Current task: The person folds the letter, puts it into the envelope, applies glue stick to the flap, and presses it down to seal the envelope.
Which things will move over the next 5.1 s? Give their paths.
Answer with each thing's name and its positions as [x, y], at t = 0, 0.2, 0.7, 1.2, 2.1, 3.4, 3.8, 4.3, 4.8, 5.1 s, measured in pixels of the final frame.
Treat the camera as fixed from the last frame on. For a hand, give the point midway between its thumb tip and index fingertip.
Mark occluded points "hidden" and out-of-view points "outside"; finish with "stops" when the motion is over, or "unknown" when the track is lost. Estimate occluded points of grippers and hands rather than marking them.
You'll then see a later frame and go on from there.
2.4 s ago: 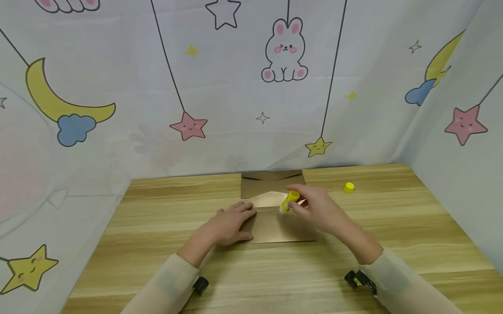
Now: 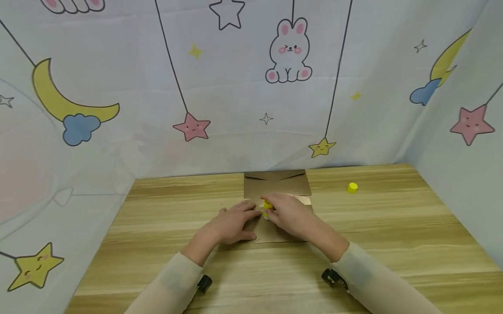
yellow glue stick: [267, 210] [277, 209] [289, 210] [262, 217] [279, 216] [278, 188] [273, 185] [267, 188] [261, 185] [262, 186]
left hand: [254, 222] [255, 221] [256, 222] [253, 227] [252, 225] [255, 216] [257, 186] [262, 183] [255, 180] [256, 181]
right hand: [259, 203] [268, 202] [279, 204] [255, 211] [269, 210] [282, 186] [277, 186] [272, 189] [270, 191] [269, 192]

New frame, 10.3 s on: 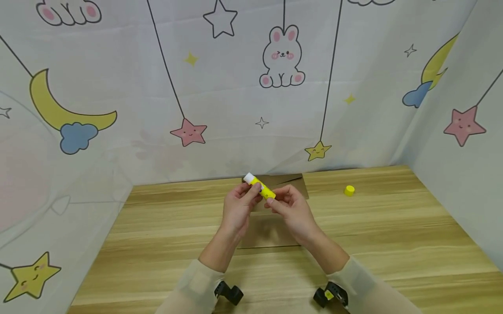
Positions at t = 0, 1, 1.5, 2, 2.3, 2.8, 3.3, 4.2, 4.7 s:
yellow glue stick: [260, 187] [245, 187] [245, 194] [250, 202] [251, 204] [251, 204] [254, 206] [258, 208] [257, 210]
yellow glue stick cap: [349, 190] [349, 190] [349, 189] [349, 188] [349, 188] [329, 181] [294, 189] [274, 202] [273, 205]
left hand: [256, 182] [244, 182] [245, 190] [250, 201] [250, 203] [251, 203] [254, 205] [257, 207] [257, 209]
right hand: [266, 195] [299, 182] [329, 176] [339, 184] [339, 187] [320, 181] [288, 190] [269, 202] [269, 204]

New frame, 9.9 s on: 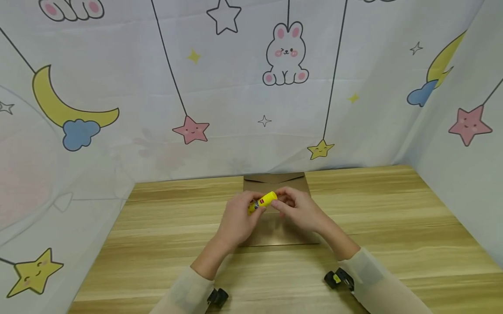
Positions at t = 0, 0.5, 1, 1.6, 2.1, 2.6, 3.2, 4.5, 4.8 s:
yellow glue stick: [260, 203] [261, 202] [267, 203] [275, 197] [311, 189] [342, 186] [354, 189] stops
yellow glue stick cap: [271, 197] [256, 190] [255, 196] [263, 190] [300, 180] [331, 179] [344, 184] stops
left hand: [261, 202] [256, 198] [259, 201] [254, 193] [251, 195] [243, 199] [240, 201] unknown
right hand: [267, 199] [265, 203] [263, 207] [271, 200] [305, 191] [334, 188] [348, 190] [344, 186] [333, 185]

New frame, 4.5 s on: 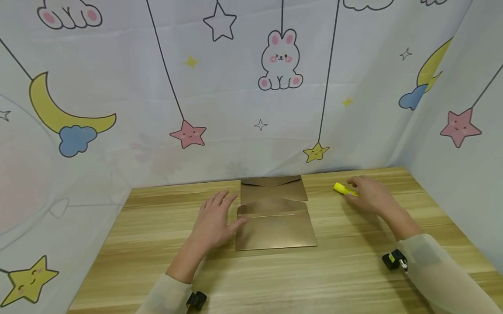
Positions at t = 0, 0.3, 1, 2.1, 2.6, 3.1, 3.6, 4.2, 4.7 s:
right hand: [339, 188] [329, 187] [299, 196] [291, 203] [293, 205] [295, 214] [287, 219] [260, 226] [283, 223]

